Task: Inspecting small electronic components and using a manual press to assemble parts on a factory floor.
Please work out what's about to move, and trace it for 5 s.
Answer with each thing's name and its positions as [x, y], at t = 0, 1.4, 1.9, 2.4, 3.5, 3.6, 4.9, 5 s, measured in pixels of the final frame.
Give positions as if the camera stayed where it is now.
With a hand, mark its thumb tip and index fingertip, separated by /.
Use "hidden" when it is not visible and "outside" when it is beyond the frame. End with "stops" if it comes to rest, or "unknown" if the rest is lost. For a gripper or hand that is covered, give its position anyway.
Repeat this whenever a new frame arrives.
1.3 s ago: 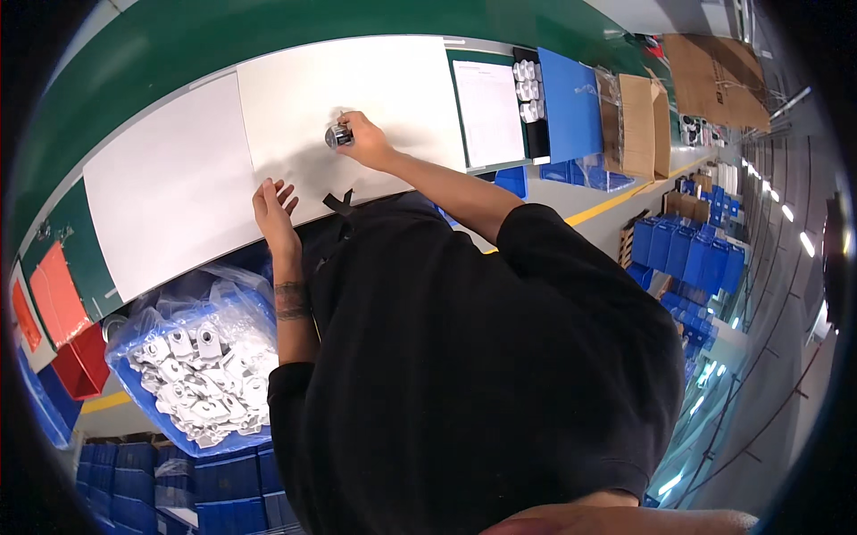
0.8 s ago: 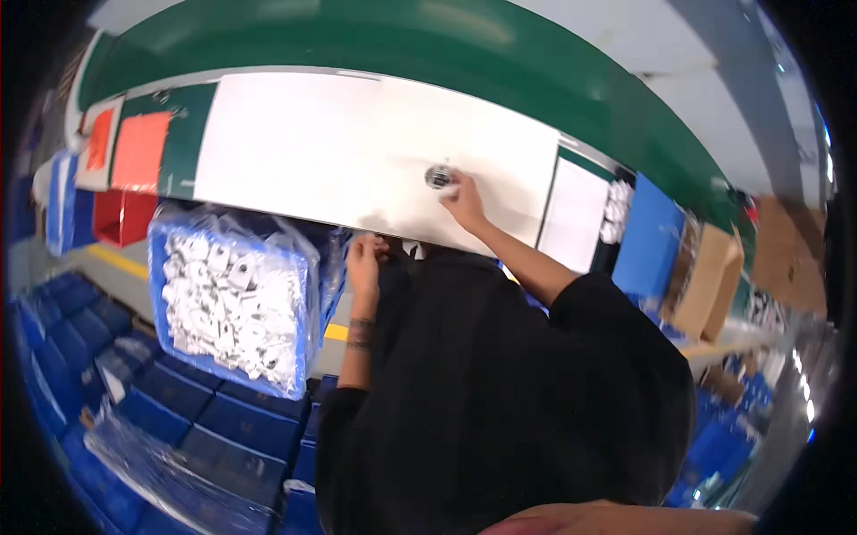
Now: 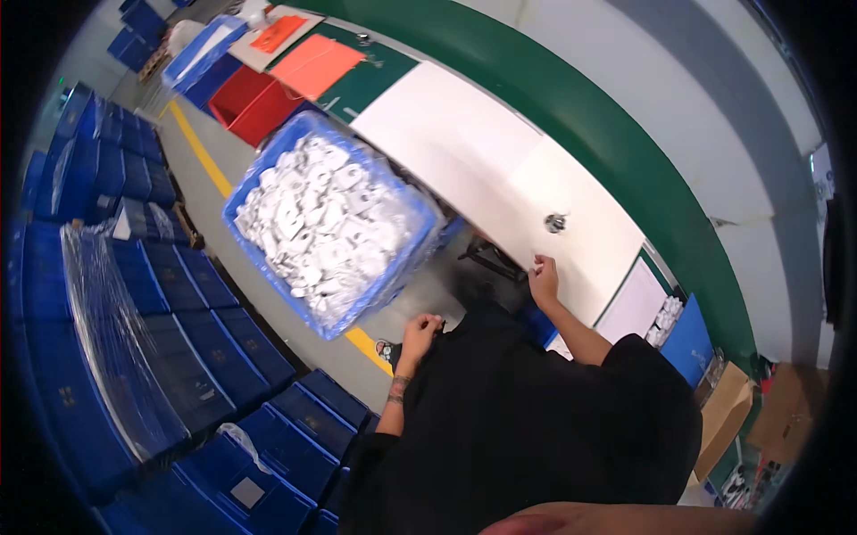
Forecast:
left hand: [436, 317]/[438, 324] [188, 270]/[189, 260] [177, 204]/[183, 186] [185, 174]/[187, 176] [205, 144]/[206, 147] stops
right hand: [530, 269]/[536, 257] [204, 254]/[202, 246] [192, 208]/[197, 197] [233, 174]/[240, 172] [270, 139]/[274, 140] [267, 140]/[271, 142] [360, 43]/[367, 36] [359, 42]/[367, 36]

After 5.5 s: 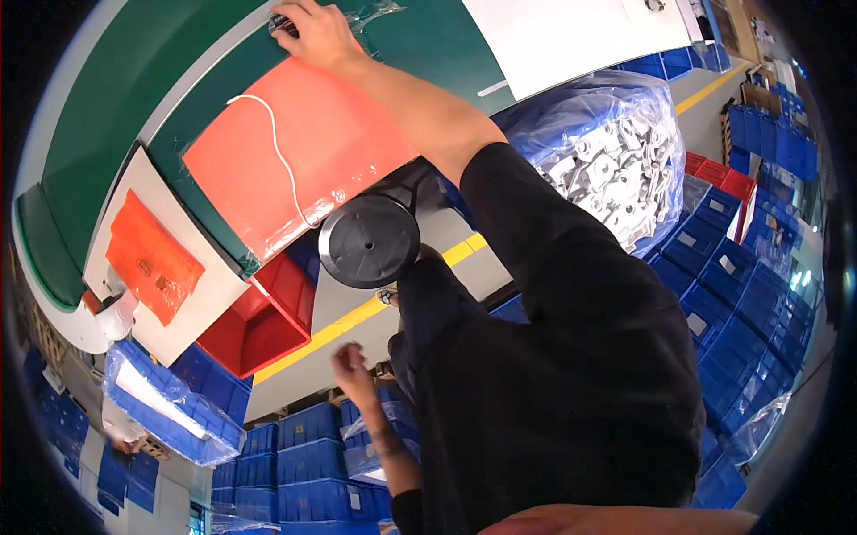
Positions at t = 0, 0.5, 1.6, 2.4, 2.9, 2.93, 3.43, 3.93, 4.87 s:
left hand: [350, 347]/[350, 346] [280, 251]/[258, 240] [287, 243]/[280, 243] stops
right hand: [278, 36]/[278, 14] [283, 35]/[281, 16] [280, 39]/[277, 18] [280, 38]/[277, 18] [280, 38]/[277, 16] [280, 38]/[277, 16] [280, 37]/[278, 17] [300, 19]/[295, 11] [299, 15]/[297, 12]

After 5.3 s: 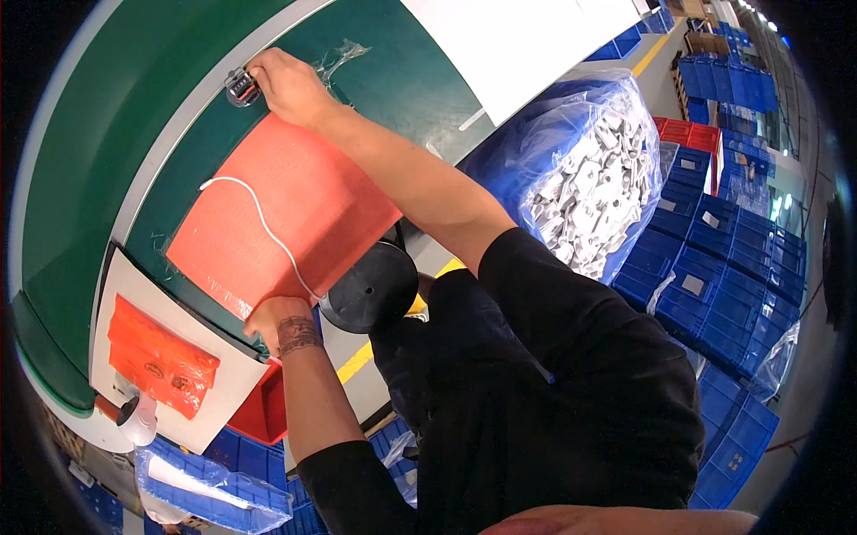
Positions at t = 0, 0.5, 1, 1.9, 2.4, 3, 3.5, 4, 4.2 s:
right hand: [255, 70]/[255, 71] [255, 71]/[256, 70] [256, 75]/[256, 67] [252, 79]/[252, 68] [248, 79]/[251, 75] [249, 87]/[254, 76] [249, 84]/[254, 76] stops

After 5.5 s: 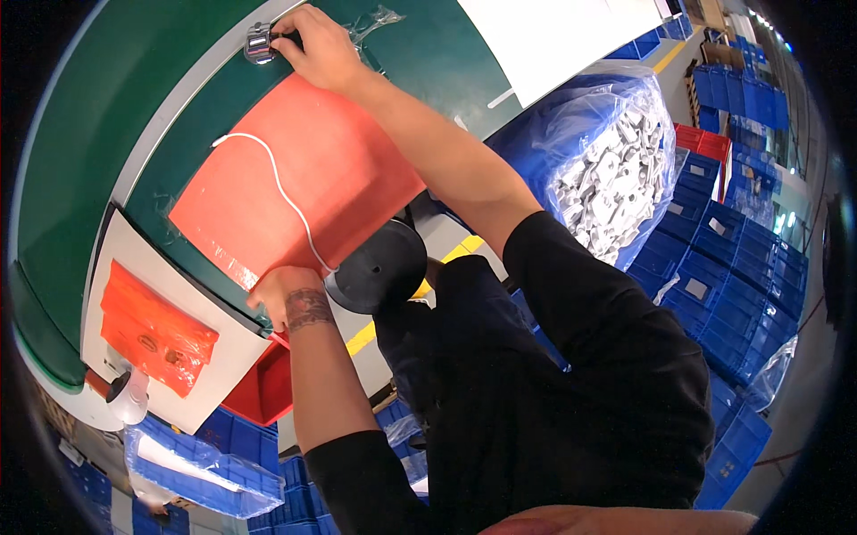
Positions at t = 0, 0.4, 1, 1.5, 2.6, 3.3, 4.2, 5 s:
chrome tally counter: [261, 43] [256, 47] [257, 47] [256, 48] [256, 50] [258, 59] stops
right hand: [277, 46]/[285, 32] [270, 46]/[281, 35] [269, 43]/[280, 39] [270, 45]/[280, 39] [272, 43]/[277, 41] [279, 30]/[287, 35] [278, 26]/[289, 37] [278, 23]/[292, 36]

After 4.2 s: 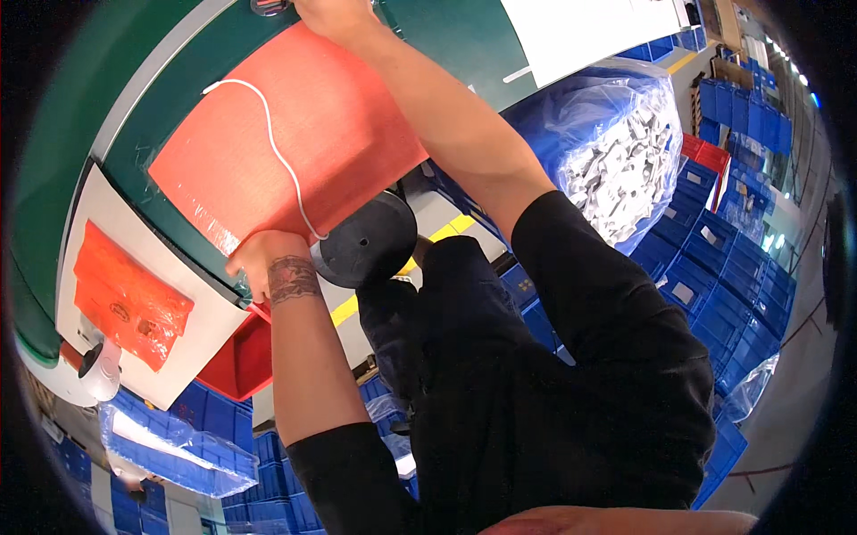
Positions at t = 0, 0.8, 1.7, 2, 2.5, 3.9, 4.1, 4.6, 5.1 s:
left hand: [254, 252]/[265, 280] [257, 247]/[263, 276] [259, 253]/[245, 264] [262, 239]/[250, 228] [322, 332]/[326, 337] [688, 254]/[678, 261] [719, 222]/[718, 236] [647, 147]/[642, 151] [620, 88]/[622, 93]
right hand: outside outside [320, 43]/[326, 45] [434, 280]/[432, 273] [488, 306]/[484, 308] [684, 294]/[687, 274] [711, 274]/[714, 254] [683, 211]/[679, 208] [710, 176]/[705, 173]

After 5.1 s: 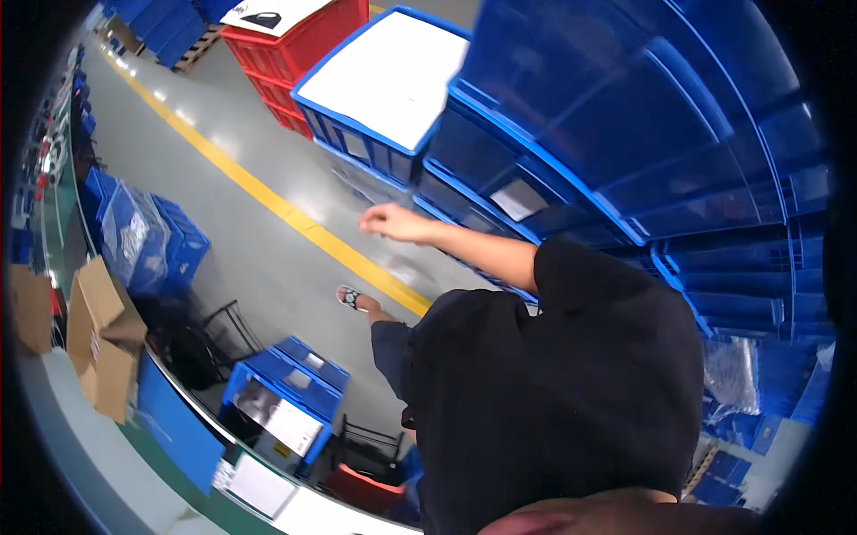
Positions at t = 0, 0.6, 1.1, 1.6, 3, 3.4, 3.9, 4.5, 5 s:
left hand: [382, 407]/[389, 408] [209, 283]/[215, 284] [210, 278]/[212, 280] [168, 201]/[172, 200] [109, 176]/[113, 175] [97, 170]/[101, 171] [93, 154]/[96, 154] [84, 139]/[88, 141] [77, 140]/[82, 140]
right hand: [362, 226]/[362, 227] [367, 98]/[380, 103] [250, 43]/[260, 33] [235, 94]/[238, 97] [147, 94]/[148, 95] [137, 97]/[139, 99] [122, 85]/[124, 87] [116, 86]/[116, 87] [114, 85]/[115, 86]

